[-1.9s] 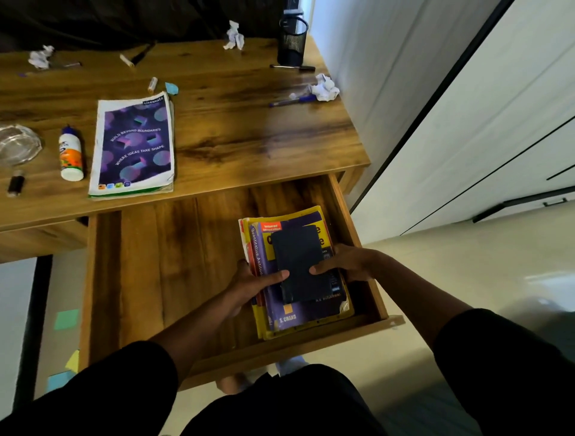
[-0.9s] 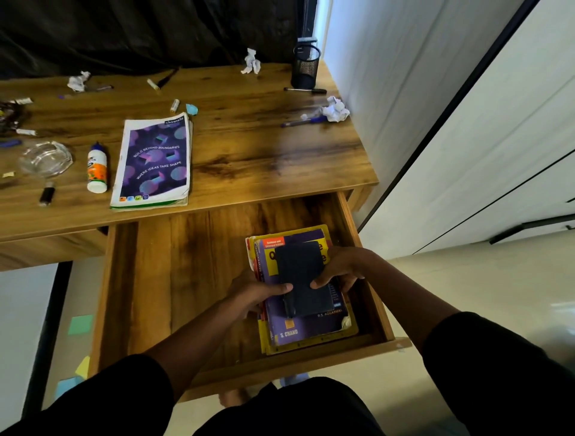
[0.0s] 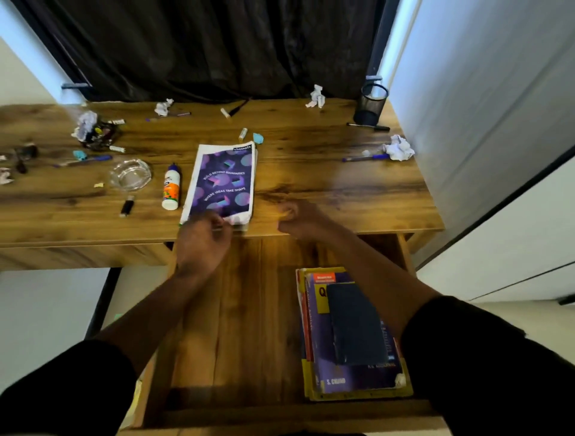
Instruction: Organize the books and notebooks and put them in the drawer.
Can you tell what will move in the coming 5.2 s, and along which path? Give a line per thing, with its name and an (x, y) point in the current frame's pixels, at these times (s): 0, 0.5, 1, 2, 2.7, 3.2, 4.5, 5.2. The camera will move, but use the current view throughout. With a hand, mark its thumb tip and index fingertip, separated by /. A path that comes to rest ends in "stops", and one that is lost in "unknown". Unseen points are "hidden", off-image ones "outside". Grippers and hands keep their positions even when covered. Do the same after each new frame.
purple and white notebook stack: (222, 183) (224, 185) (227, 183) (258, 298) (266, 324) (266, 321) (272, 259) (272, 259)
wooden drawer: (283, 333) (283, 333) (283, 333) (283, 333) (283, 333) (283, 333) (286, 332) (287, 309)
left hand: (231, 222)/(222, 223) (196, 205)/(182, 215) (190, 198)/(189, 196) (214, 320)/(215, 307) (218, 338)/(220, 322) (231, 355)/(228, 319) (261, 431)/(269, 402) (261, 391)/(265, 363)
right hand: (275, 227)/(278, 210) (235, 216)/(243, 199) (240, 211)/(248, 199) (275, 307)/(271, 292) (283, 325)/(289, 317) (283, 337)/(290, 322) (285, 426)/(274, 395) (280, 387)/(273, 360)

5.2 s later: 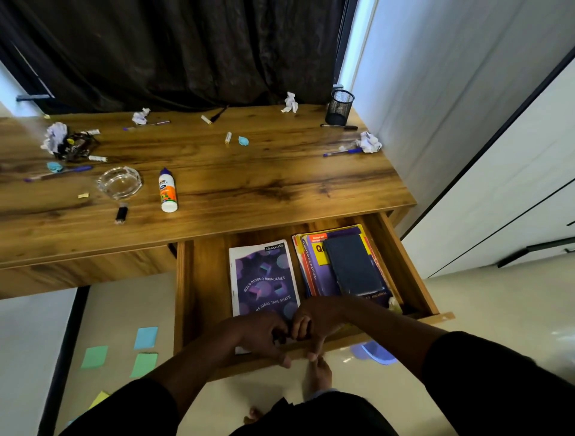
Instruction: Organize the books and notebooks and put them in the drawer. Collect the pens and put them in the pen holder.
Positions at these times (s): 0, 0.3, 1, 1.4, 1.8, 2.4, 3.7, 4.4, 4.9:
wooden drawer: (301, 288) (296, 277) (291, 242) (292, 236) (294, 231) (295, 231) (307, 227) hidden hidden
blue-capped pen: (343, 152) (343, 152) (343, 152) (343, 152) (343, 152) (343, 152) (343, 152) (298, 147) (264, 162)
left hand: (295, 361)/(289, 341) (288, 333)/(281, 305) (274, 262)/(258, 204) (273, 246)/(260, 202) (269, 237)/(256, 210) (264, 244)/(253, 222) (274, 185)/(268, 186) (271, 139)/(282, 149) (268, 148)/(274, 151)
right hand: (310, 355)/(296, 336) (302, 328)/(289, 302) (288, 259)/(282, 206) (286, 243)/(280, 206) (283, 234)/(281, 209) (282, 227)/(283, 208) (320, 166)/(315, 157) (291, 165)/(286, 159) (290, 150)/(283, 143)

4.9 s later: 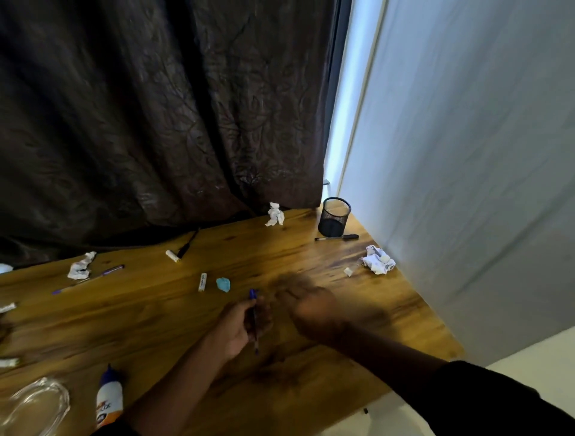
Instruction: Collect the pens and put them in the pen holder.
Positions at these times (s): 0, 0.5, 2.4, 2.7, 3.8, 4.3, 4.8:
blue-capped pen: (254, 320) (248, 329) (149, 343) (142, 335) hidden hidden hidden
black-capped pen: (337, 238) (344, 237) (147, 346) (142, 340) hidden hidden hidden
black-capped pen: (188, 245) (188, 245) (182, 250) (185, 249) (107, 335) (109, 334) hidden
clear blue pen: (89, 280) (89, 280) (89, 280) (89, 280) (89, 280) (103, 283) (130, 288)
bunch of blue and black pens: hidden hidden hidden hidden (104, 336) (105, 336) (130, 345)
left hand: (257, 303)/(266, 302) (248, 305)/(258, 307) (137, 316)/(158, 316) (125, 308)/(150, 308) (73, 314)/(96, 314) (64, 319)/(102, 314) (84, 330)/(125, 319)
right hand: (289, 309)/(277, 294) (316, 248)/(309, 236) (189, 249)/(176, 237) (189, 252)/(185, 248) (115, 280)/(103, 268) (117, 290)/(117, 285) (114, 262)/(113, 253)

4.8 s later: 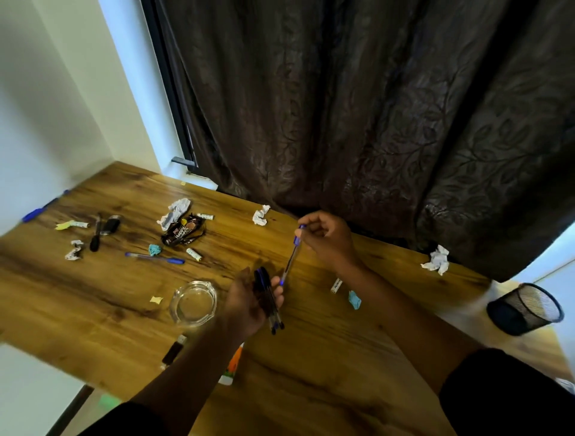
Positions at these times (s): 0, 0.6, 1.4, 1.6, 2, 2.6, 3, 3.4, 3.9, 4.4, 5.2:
clear blue pen: (292, 256) (268, 303) hidden hidden hidden hidden hidden hidden hidden hidden hidden
blue-capped clear pen: (155, 258) (155, 258) (155, 258) (153, 256) (153, 247) (104, 283) (79, 289) (72, 290) (64, 287) hidden hidden
black-capped pen: (96, 233) (96, 233) (96, 233) (96, 233) (96, 233) (96, 233) (96, 233) (97, 240) (76, 224) (71, 281) (39, 266)
bunch of blue and black pens: (269, 299) (270, 316) (140, 285) (129, 288) (125, 294) (111, 288) (88, 295) (80, 293) (72, 287) (71, 283) (43, 264)
left hand: (249, 268)/(273, 276) (252, 282)/(279, 292) (128, 255)/(152, 260) (116, 259)/(142, 262) (102, 266)/(139, 268) (90, 260)/(122, 264) (62, 269)/(96, 268) (52, 268)/(86, 267) (38, 263)/(80, 260) (41, 259)/(76, 258) (11, 245)/(47, 242)
right hand: (296, 231)/(300, 224) (257, 271)/(260, 263) (170, 266)/(179, 264) (175, 263)/(178, 261) (163, 235)/(163, 231) (88, 243)/(102, 246) (90, 247)/(79, 237) (92, 248)/(90, 242) (50, 187)/(51, 188) (44, 235)/(51, 238) (41, 221)/(25, 216)

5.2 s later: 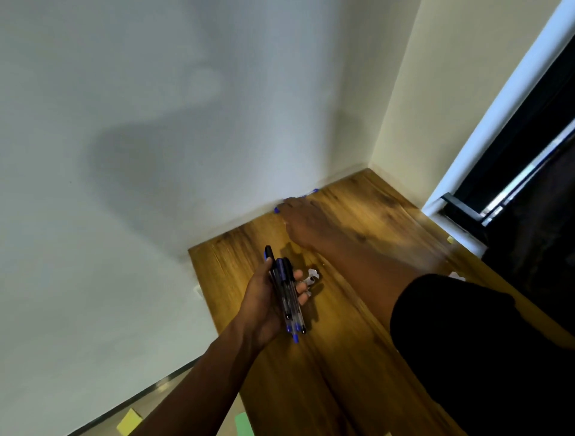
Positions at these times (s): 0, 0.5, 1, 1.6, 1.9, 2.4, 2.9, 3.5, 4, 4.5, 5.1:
black-capped pen: (278, 283) (275, 287) (301, 301) hidden hidden hidden hidden hidden hidden hidden hidden
blue-capped pen: (296, 200) (290, 217) (323, 258) (460, 423) outside hidden hidden hidden hidden hidden hidden
bunch of blue and black pens: (287, 295) (284, 298) (314, 316) outside outside outside outside hidden hidden hidden hidden
left hand: (272, 258)/(298, 266) (268, 261)/(292, 268) (296, 274)/(326, 286) (471, 384)/(493, 390) outside outside unknown
right hand: (292, 223)/(280, 210) (301, 223)/(291, 216) (314, 236)/(317, 220) (483, 397)/(478, 386) outside outside outside unknown

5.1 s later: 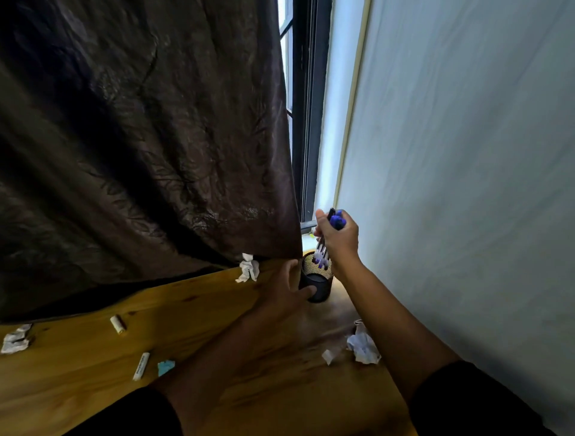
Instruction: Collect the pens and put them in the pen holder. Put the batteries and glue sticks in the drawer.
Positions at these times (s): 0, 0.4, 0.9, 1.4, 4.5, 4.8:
bunch of blue and black pens: (328, 238) (326, 252) (322, 258) stops
white battery: (141, 366) (141, 366) (141, 366) (141, 366) (136, 377) (96, 386)
left hand: (313, 291)/(295, 265) (317, 286)/(305, 257) (311, 288)/(298, 259) (276, 320)/(262, 292) unknown
right hand: (320, 210)/(326, 220) (315, 226)/(323, 239) (317, 232)/(325, 233) (258, 253)/(266, 236) (124, 389)/(120, 368) (69, 422)/(75, 383)

